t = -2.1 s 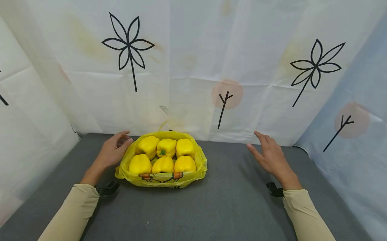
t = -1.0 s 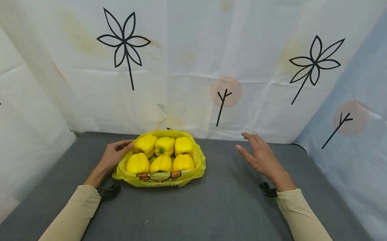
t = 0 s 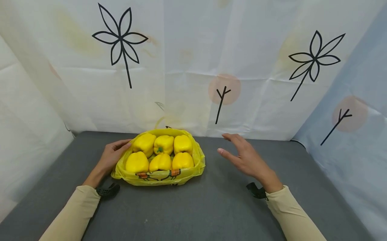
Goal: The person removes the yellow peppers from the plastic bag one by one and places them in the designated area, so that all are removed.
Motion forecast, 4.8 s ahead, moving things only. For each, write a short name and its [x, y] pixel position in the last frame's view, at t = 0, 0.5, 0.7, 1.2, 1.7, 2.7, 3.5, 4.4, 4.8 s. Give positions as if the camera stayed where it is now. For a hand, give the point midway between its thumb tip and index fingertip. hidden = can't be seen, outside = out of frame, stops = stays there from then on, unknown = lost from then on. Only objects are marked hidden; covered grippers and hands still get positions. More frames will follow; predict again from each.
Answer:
yellow bell pepper: [183, 161] [183, 161] [183, 161] [183, 161] [183, 161] [182, 164] [182, 165] [193, 147] [206, 139]
right hand: [219, 143] [198, 139] [194, 140] [191, 147] [185, 155] [182, 165] [181, 166] [193, 146] [206, 138]

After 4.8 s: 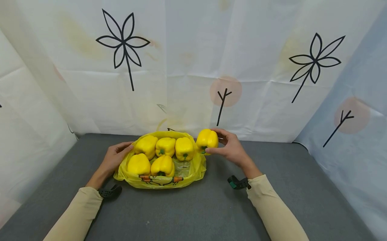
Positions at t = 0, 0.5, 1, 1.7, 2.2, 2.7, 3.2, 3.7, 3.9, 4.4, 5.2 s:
yellow bell pepper: [207, 141] [216, 141] [219, 145] stops
right hand: [207, 140] [217, 139] [220, 143] [219, 144] [220, 143] [221, 142] [221, 142] [222, 140] [224, 139] [228, 133] [219, 132]

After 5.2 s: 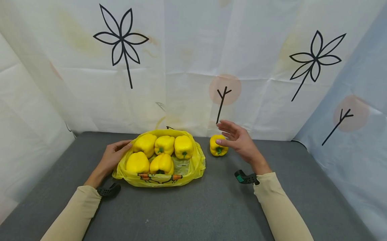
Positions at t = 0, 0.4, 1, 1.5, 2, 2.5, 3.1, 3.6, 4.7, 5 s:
yellow bell pepper: [184, 147] [184, 147] [184, 147] [184, 147] [184, 147] [183, 146] [183, 147] [183, 144] [189, 140] [202, 135]
right hand: [218, 131] [214, 133] [201, 137] [186, 135] [184, 137] [182, 141] [180, 144] [181, 141] [187, 136] [200, 132]

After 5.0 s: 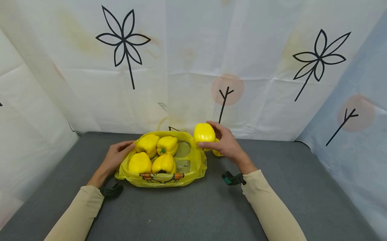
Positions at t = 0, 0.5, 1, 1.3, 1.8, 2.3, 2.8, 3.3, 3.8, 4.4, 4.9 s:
yellow bell pepper: [204, 136] [233, 134] [244, 139] [242, 144] [240, 147] stops
right hand: [202, 132] [232, 130] [245, 134] [243, 139] [240, 141] [239, 142] [242, 139] [245, 133] [240, 132] [219, 136] [191, 139]

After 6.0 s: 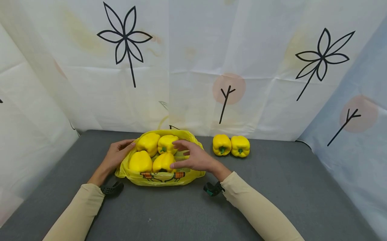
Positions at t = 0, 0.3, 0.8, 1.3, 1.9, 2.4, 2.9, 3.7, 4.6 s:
yellow bell pepper: [164, 163] [164, 163] [164, 163] [164, 163] [164, 164] [165, 163] [167, 160] [172, 153] [182, 153]
right hand: [170, 155] [167, 158] [166, 161] [165, 163] [164, 163] [165, 164] [167, 160] [172, 153] [184, 152]

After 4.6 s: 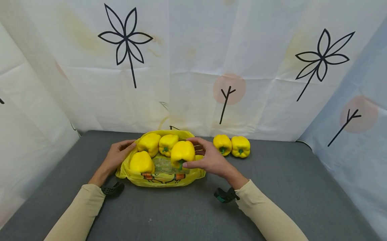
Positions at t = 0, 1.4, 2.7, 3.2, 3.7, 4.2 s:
yellow bell pepper: [183, 153] [203, 150] [223, 144] [232, 142] [242, 139] [252, 136]
right hand: [184, 152] [205, 148] [225, 142] [234, 140] [244, 138] [256, 134]

